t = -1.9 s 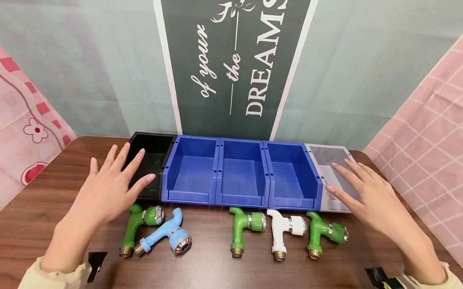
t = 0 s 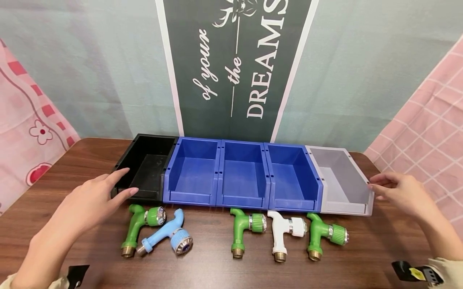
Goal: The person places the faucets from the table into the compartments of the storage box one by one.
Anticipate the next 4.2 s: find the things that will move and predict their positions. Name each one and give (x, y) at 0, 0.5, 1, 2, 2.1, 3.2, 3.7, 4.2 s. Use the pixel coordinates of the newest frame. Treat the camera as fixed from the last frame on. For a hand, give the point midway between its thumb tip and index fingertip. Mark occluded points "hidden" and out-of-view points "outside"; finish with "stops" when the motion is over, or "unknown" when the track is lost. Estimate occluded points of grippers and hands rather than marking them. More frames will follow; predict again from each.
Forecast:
left hand: (136, 181) (135, 202) (134, 224) (132, 237) (130, 236) (124, 241) (121, 245) (118, 245)

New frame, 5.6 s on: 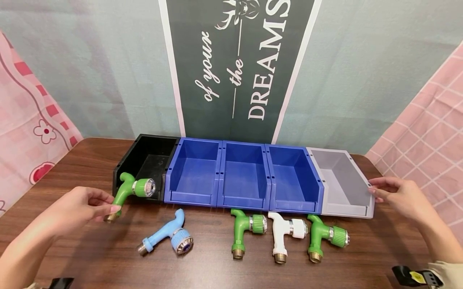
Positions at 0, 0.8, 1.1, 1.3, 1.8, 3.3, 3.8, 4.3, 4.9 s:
green faucet: (127, 189) (136, 172) (138, 167) (140, 164) (142, 162) (152, 171) stops
left hand: (116, 210) (131, 190) unknown

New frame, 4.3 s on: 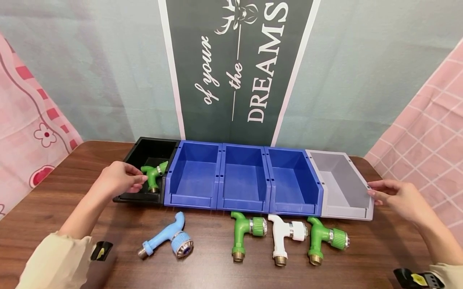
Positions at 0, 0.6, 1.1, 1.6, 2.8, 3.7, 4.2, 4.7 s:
left hand: (146, 180) (145, 193) (148, 208) (151, 224) (153, 250) (153, 255) (151, 252) (148, 247)

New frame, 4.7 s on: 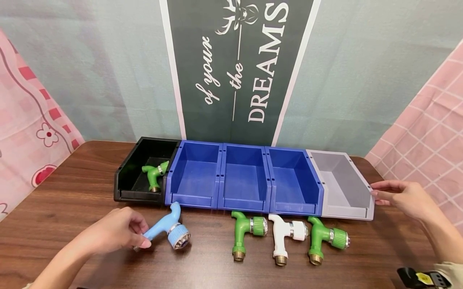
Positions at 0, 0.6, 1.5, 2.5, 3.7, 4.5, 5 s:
light blue faucet: (167, 224) (169, 210) (176, 196) (190, 179) (194, 163) (195, 175) (194, 175)
left hand: (149, 246) (152, 233) (163, 219) (183, 201) (194, 183) stops

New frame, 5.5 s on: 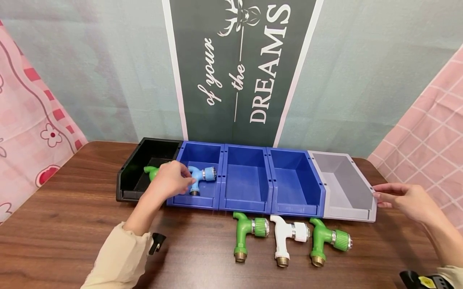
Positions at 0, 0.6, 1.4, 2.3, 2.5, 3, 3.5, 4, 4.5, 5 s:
left hand: (195, 183) (187, 182) (172, 184) (145, 184) (138, 184) (123, 180) (118, 177) stops

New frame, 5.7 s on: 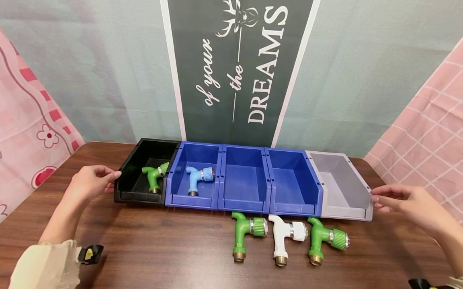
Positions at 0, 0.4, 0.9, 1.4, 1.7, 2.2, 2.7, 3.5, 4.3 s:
green faucet: (320, 234) (320, 234) (320, 234) (320, 234) (320, 234) (320, 234) (320, 234) (322, 241) (330, 239)
right hand: (382, 199) (376, 210) (365, 226) (357, 237) (355, 241) (354, 243) (354, 243) (354, 239) (363, 232)

